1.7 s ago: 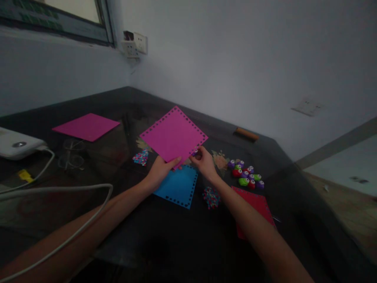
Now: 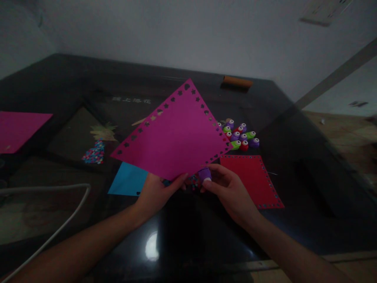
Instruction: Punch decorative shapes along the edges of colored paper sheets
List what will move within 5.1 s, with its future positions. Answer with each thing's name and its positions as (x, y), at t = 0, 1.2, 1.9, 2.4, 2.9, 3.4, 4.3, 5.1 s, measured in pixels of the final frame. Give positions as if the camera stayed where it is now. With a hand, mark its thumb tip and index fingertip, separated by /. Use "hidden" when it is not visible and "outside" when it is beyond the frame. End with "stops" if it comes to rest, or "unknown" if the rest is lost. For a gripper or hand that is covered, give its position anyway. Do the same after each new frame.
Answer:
pink paper sheet with punched edges: (176, 137) (181, 147) (179, 149) stops
left hand: (186, 174)/(185, 184) (187, 181)/(187, 189) (187, 181)/(186, 191) (188, 180)/(186, 193) stops

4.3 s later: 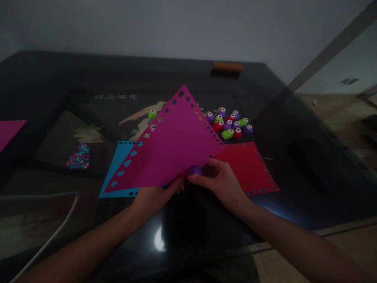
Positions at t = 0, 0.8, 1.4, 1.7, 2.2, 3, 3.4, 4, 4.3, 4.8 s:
pink paper sheet with punched edges: (170, 145) (170, 145) (170, 145) (170, 145) (170, 145) (166, 148) (162, 149) (158, 146) (148, 139) (145, 136)
purple craft punch: (194, 171) (194, 171) (194, 171) (195, 171) (195, 171) (195, 172) (194, 172) (193, 171) (196, 166) (203, 161)
left hand: (179, 177)/(179, 190) (181, 176)/(180, 190) (180, 177)/(179, 189) (181, 176)/(179, 190) (181, 176)/(179, 190) (181, 178)/(181, 188) (181, 178)/(181, 189) (181, 174)/(180, 187) (177, 169)/(177, 183) (177, 166)/(177, 179)
right hand: (188, 179)/(189, 166) (187, 179)/(190, 167) (188, 179)/(189, 167) (188, 179)/(189, 166) (188, 178)/(190, 168) (186, 180)/(188, 170) (186, 181)/(187, 170) (187, 182)/(187, 170) (193, 171)/(188, 162) (208, 151)/(195, 158)

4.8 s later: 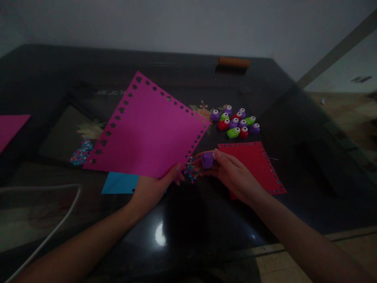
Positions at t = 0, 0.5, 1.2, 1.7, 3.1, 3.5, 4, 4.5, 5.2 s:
pink paper sheet with punched edges: (148, 133) (151, 133) (152, 134) (147, 136) (155, 139) (158, 140) (173, 135) (194, 148) (215, 162)
purple craft punch: (207, 160) (200, 167) (203, 164) (213, 156) (222, 129) stops
left hand: (180, 165)/(180, 178) (180, 165)/(180, 179) (180, 165)/(180, 179) (179, 165)/(178, 179) (181, 167)/(179, 181) (181, 166)/(179, 180) (182, 167)/(175, 181) (190, 175)/(187, 192) (198, 183)/(197, 197)
right hand: (214, 150)/(199, 157) (201, 166)/(193, 161) (200, 167)/(195, 159) (205, 165)/(205, 149) (218, 133)/(219, 127) (217, 132)/(217, 126) (230, 132)/(226, 130) (248, 156)/(236, 157) (241, 164)/(240, 161)

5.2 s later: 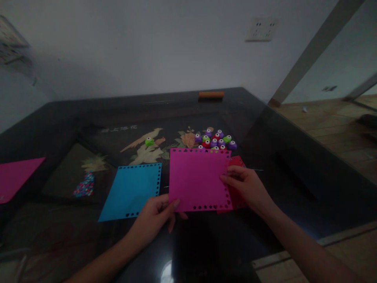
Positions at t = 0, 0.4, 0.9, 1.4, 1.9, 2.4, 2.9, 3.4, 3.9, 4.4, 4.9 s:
pink paper sheet with punched edges: (199, 179) (204, 178) (226, 161) (239, 179) (235, 179) (234, 179) (231, 180) stops
left hand: (183, 200)/(184, 214) (184, 203)/(187, 217) (192, 223)/(195, 223) (207, 212)/(215, 209) (209, 212)/(218, 197) (210, 212)/(217, 197) (211, 213)/(218, 197) (210, 213)/(217, 205) (210, 214)/(214, 210) (210, 215)/(217, 209) (210, 213)/(217, 209)
right hand: (219, 178)/(218, 176) (223, 174)/(225, 171) (244, 164)/(246, 158) (252, 172)/(252, 166) (248, 172)/(248, 166) (247, 173)/(248, 166) (249, 172)/(250, 164) (249, 172)/(247, 169) stops

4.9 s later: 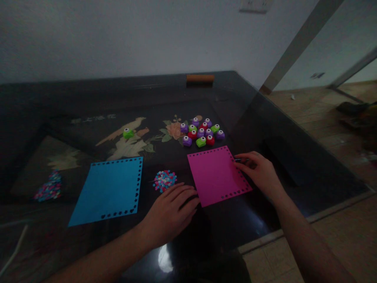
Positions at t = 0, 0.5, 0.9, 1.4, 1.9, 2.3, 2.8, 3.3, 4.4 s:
blue paper sheet with punched edges: (110, 189) (110, 189) (110, 189) (110, 189) (110, 189) (111, 189) (105, 187) (93, 176) (103, 154)
left hand: (193, 208)/(201, 203) (180, 208)/(191, 204) (92, 165)/(101, 158) (102, 168)/(105, 155) (109, 177)/(107, 160) (108, 179)/(105, 164) (91, 172)/(91, 162) (76, 163)/(79, 151) (72, 157)/(96, 166)
right hand: (234, 163)/(234, 158) (234, 161)/(235, 158) (236, 159)/(238, 154) (212, 164)/(211, 160) (138, 177)/(136, 158) (138, 175)/(136, 155) (126, 166)/(127, 159) (121, 163)/(126, 164) (129, 155)/(130, 150)

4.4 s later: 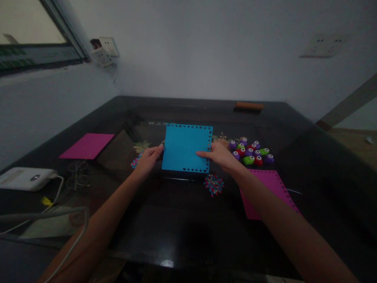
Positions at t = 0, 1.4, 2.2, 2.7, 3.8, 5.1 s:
blue paper sheet with punched edges: (187, 148) (237, 161) (239, 158) (246, 155) (246, 158) (241, 160)
green craft punch: hidden (188, 140) (206, 175) (211, 177) stops
left hand: (164, 145)/(168, 156) (194, 144)/(191, 138) (216, 181)/(211, 180) (217, 180)/(216, 177) (220, 185)/(216, 180) (220, 181)/(214, 180)
right hand: (196, 153)/(195, 150) (240, 169)/(237, 167) (241, 170)/(238, 160) (244, 168)/(243, 164) (243, 173)/(241, 171) (236, 174)/(238, 163)

